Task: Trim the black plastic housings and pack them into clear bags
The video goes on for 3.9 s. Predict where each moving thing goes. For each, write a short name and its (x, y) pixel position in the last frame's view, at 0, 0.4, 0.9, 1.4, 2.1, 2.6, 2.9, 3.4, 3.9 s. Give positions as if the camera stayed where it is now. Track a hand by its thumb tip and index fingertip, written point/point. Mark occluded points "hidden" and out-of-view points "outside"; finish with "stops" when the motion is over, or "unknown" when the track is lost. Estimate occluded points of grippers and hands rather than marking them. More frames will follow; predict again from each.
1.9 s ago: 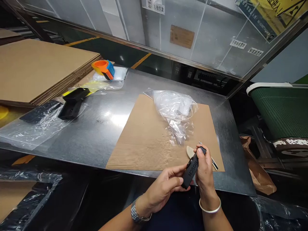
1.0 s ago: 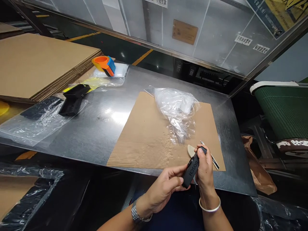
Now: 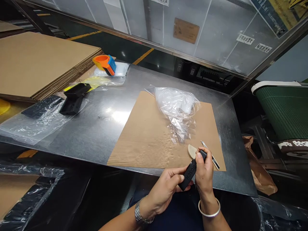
black plastic housing: (191, 171) (192, 170) (193, 170) (191, 167) (170, 144) stops
left hand: (188, 178)/(197, 170) (188, 176)/(196, 169) (191, 178)/(195, 167) (187, 188)/(189, 166) (158, 153)/(159, 148) (165, 139)/(165, 136) (176, 121)/(179, 120) (189, 102)/(189, 103) (179, 107)/(183, 107)
right hand: (198, 153)/(198, 149) (199, 151)/(197, 149) (199, 151)/(197, 149) (199, 149)/(190, 147) (173, 127)/(176, 129) (182, 108)/(184, 106) (183, 108)/(185, 106) (186, 105)/(187, 104) (177, 119)/(175, 120)

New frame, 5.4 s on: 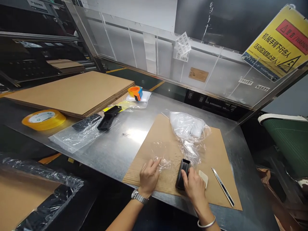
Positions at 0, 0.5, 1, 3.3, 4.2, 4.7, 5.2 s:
black plastic housing: (183, 175) (172, 189) (170, 184) hidden hidden hidden hidden
black plastic housing: hidden hidden hidden hidden outside (198, 171) (193, 204)
beige wedge-shaped pad: (204, 178) (204, 178) (204, 178) (204, 178) (204, 177) (204, 176) (204, 197)
small clear plastic bag: (161, 157) (166, 161) (161, 165) hidden hidden hidden hidden
left hand: (158, 166)/(163, 160) (164, 168)/(168, 166) (163, 175)/(166, 173) unknown
right hand: (182, 172)/(184, 176) (178, 187)/(181, 196) (175, 181)/(174, 186) (221, 160)/(215, 155) outside (204, 178)/(204, 168) (210, 213)/(203, 195)

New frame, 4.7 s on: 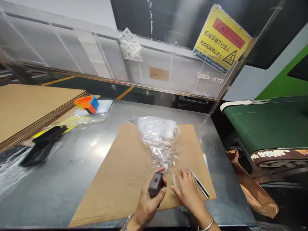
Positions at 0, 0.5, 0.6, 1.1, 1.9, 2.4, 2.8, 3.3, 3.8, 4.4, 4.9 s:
black plastic housing: (156, 184) (152, 225) (151, 227) outside outside (143, 220) (141, 221) outside outside outside outside
beige wedge-shaped pad: (175, 180) (159, 215) (161, 214) (155, 210) (145, 225) outside outside (155, 216) (173, 180) stops
left hand: (166, 185)/(164, 169) (158, 227)/(169, 204) outside/(168, 210) (140, 191)/(160, 187) (146, 199)/(157, 216) (139, 186)/(153, 188) (137, 186)/(147, 194) (148, 215)/(150, 198) (149, 230)/(153, 211) outside outside
right hand: (174, 183)/(174, 171) outside/(151, 218) outside/(149, 221) (158, 228)/(150, 208) (155, 227)/(139, 216) outside outside (157, 230)/(145, 216) (169, 188)/(167, 179) outside outside

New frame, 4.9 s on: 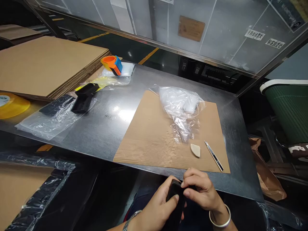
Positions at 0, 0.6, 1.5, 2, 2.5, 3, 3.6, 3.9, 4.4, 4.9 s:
black plastic housing: (175, 203) (173, 202) (163, 161) (160, 162) (160, 162) (161, 163) (163, 165) stops
slim trimming knife: (214, 156) (211, 152) (185, 186) (183, 186) (183, 186) (183, 188) (184, 188) (184, 187) (185, 198) (195, 186)
left hand: (184, 193)/(182, 194) (171, 173)/(185, 175) (150, 143)/(165, 137) (146, 146)/(160, 138) (146, 146)/(159, 138) (147, 147)/(161, 139) (154, 146)/(170, 151) (156, 146)/(173, 154) (159, 147)/(175, 156) (156, 147)/(172, 154)
right hand: (185, 194)/(182, 191) (205, 159)/(203, 158) (189, 193)/(184, 173) (186, 193)/(182, 174) (186, 193)/(181, 176) (188, 193)/(183, 178) (188, 193)/(184, 178) (189, 191)/(184, 176) (179, 190)/(172, 185) (184, 182)/(185, 186)

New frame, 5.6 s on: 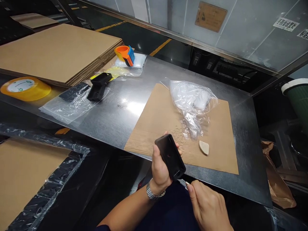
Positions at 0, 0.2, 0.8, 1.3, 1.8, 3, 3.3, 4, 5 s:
black plastic housing: (170, 157) (170, 157) (169, 158) (167, 160) (166, 155) (151, 157) (150, 160) (149, 166) (163, 152)
slim trimming knife: (185, 184) (185, 184) (185, 183) (185, 184) (199, 187) (178, 182) (178, 182) (178, 183) (201, 163)
left hand: (156, 143)/(167, 133) (155, 145)/(166, 134) (154, 154)/(162, 136) (147, 165)/(156, 139) (146, 148)/(159, 136) (125, 168)/(135, 142) (124, 174)/(132, 146) (113, 184)/(128, 150) (145, 144)/(161, 137)
right hand: (191, 188)/(194, 197) (191, 187)/(193, 197) (191, 187)/(194, 197) (189, 186)/(192, 197) (187, 187)/(187, 182) (182, 191)/(181, 170) (181, 191)/(180, 170) (182, 194)/(178, 174) (202, 170)/(199, 159)

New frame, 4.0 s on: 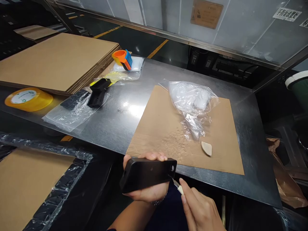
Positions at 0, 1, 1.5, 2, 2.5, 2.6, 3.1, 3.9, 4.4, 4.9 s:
black plastic housing: (148, 175) (163, 158) (181, 157) (188, 159) (190, 148) stops
slim trimming knife: (180, 189) (204, 167) (225, 149) (252, 163) stops
small clear plastic bag: hidden hidden hidden hidden hidden hidden hidden (200, 116) (188, 135) (186, 148)
left hand: (111, 196)/(126, 159) (144, 149)/(161, 141) (174, 140)/(187, 142) (181, 141)/(195, 147) (189, 136)/(189, 131) (191, 137)/(190, 131) (182, 133)/(180, 127) (204, 97)/(206, 102) (186, 126)/(192, 124) (175, 140)/(174, 135)
right hand: (185, 200)/(180, 178) (205, 173)/(201, 161) (224, 152)/(226, 148) (210, 157)/(208, 148) (210, 125)/(206, 122) (205, 113)/(203, 111) (195, 106)/(196, 102) (199, 103)/(200, 103) (200, 124)/(195, 124) (194, 150)/(196, 156)

